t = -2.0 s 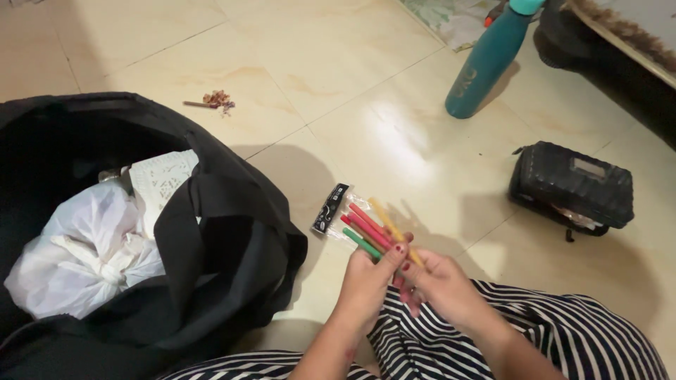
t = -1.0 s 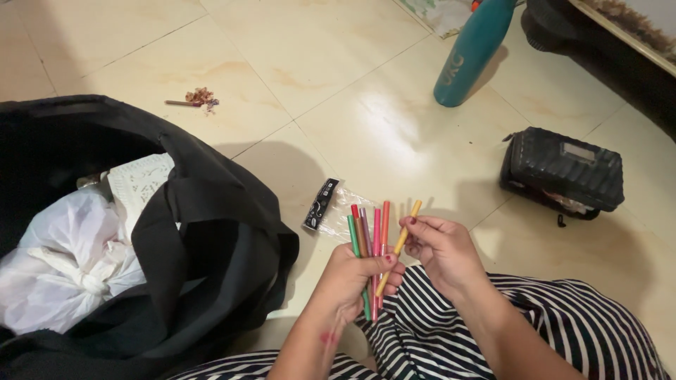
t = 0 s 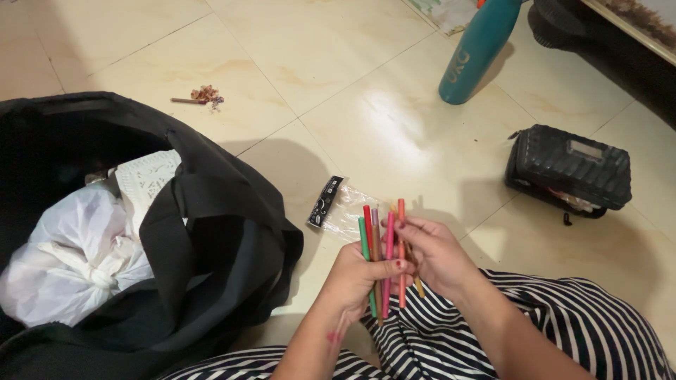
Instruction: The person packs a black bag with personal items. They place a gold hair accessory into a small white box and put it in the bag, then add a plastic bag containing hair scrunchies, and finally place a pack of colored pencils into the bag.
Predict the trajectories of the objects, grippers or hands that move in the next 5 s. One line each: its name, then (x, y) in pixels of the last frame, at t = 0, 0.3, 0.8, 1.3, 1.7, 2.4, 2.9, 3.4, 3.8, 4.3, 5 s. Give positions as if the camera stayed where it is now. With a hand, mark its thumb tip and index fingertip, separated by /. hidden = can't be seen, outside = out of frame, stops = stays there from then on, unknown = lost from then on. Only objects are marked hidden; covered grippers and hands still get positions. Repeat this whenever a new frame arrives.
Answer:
bunch of colored pencils: (373, 261) (371, 257) (357, 249) (340, 246) (314, 244) (340, 252) (339, 251) (337, 252) (334, 252) (334, 253) (325, 253)
yellow pencil: (409, 262) (431, 239) (400, 235) (400, 233) (422, 234) (417, 252) (415, 255) (417, 256) (424, 255) (428, 249) (448, 255)
orange pencil: (401, 251) (439, 228) (404, 231) (406, 229) (428, 230) (425, 248) (422, 250) (425, 247) (433, 247) (435, 251) (457, 258)
pink pencil: (388, 262) (385, 254) (378, 241) (380, 240) (396, 242) (392, 249) (391, 253) (390, 251) (385, 246) (386, 245) (380, 243)
purple pencil: (380, 243) (372, 235) (354, 231) (333, 222) (303, 215) (343, 222) (341, 220) (337, 221) (330, 222) (330, 222) (315, 221)
left hand: (402, 260)/(405, 250) (385, 251)/(394, 237) (367, 235)/(369, 230) (349, 230)/(354, 222) (332, 218)/(337, 212) (370, 235)/(371, 233) (367, 234)/(370, 232) (365, 234)/(367, 228) (360, 232)/(361, 229) (358, 231)/(359, 229) (337, 223)/(348, 217)
right hand: (406, 222)/(392, 225) (423, 207)/(417, 211) (384, 252)/(378, 238) (392, 249)/(380, 236) (410, 253)/(400, 244) (400, 252)/(397, 241) (401, 249)/(394, 243) (399, 249)/(395, 243) (396, 255)/(394, 253) (393, 257)/(394, 248) (412, 259)/(410, 255)

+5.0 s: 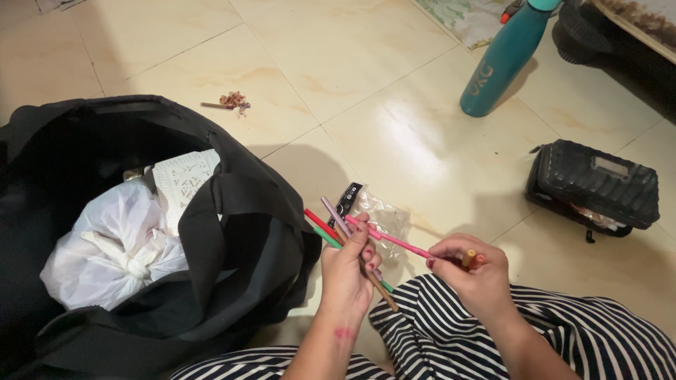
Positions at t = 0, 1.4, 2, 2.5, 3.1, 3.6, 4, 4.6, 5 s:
bunch of colored pencils: (348, 251) (365, 254) (380, 256) (361, 252) (360, 251) (375, 252) stops
yellow pencil: (469, 258) (434, 268) (422, 248) (445, 241) (439, 262) (468, 264) (497, 264) (469, 263) (467, 265)
orange pencil: (478, 261) (442, 257) (428, 248) (438, 241) (446, 267) (477, 265) (504, 268) (475, 267) (474, 269)
pink pencil: (401, 244) (410, 262) (413, 238) (431, 236) (425, 253) (459, 254) (487, 257) (460, 255) (459, 254)
purple pencil: (339, 221) (369, 230) (385, 228) (408, 244) (396, 246) (414, 251) (441, 245) (423, 255) (425, 260)
left hand: (360, 222)/(370, 218) (396, 246)/(395, 232) (393, 234)/(404, 218) (375, 228)/(381, 219) (387, 235)/(387, 233) (388, 229)/(392, 228) (408, 242)/(408, 234) (404, 240)/(405, 236) (402, 241)/(402, 236)
right hand: (432, 261)/(431, 256) (416, 257)/(403, 257) (403, 257)/(400, 250) (424, 246)/(413, 253) (416, 263)/(420, 267) (445, 268)/(438, 274) (462, 267)/(454, 263) (439, 270)/(436, 258) (441, 261)/(429, 255)

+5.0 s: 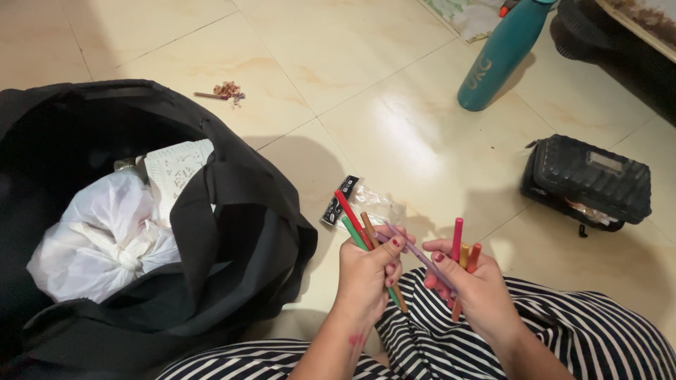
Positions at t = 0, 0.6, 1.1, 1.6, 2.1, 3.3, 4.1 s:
bunch of colored pencils: (367, 245) (362, 245) (359, 245) (348, 244) (361, 245) (382, 252) (392, 263)
yellow pencil: (463, 262) (457, 257) (460, 254) (478, 264) (463, 265) (427, 258) (427, 253)
orange pencil: (470, 266) (467, 257) (469, 254) (489, 266) (475, 267) (437, 254) (440, 251)
pink pencil: (455, 251) (449, 243) (454, 242) (469, 256) (454, 256) (421, 239) (420, 236)
purple pencil: (421, 256) (410, 246) (407, 243) (406, 245) (401, 245) (412, 240) (412, 237)
left hand: (399, 237)/(399, 232) (392, 232)/(390, 230) (387, 227)/(388, 227) (353, 214)/(367, 209) (371, 219)/(384, 214) (385, 227)/(396, 211) (375, 221)/(408, 217)
right hand: (437, 258)/(425, 252) (426, 262)/(422, 260) (424, 257)/(424, 249) (440, 266)/(439, 259) (429, 266)/(426, 258) (402, 265)/(400, 251) (406, 260)/(403, 252)

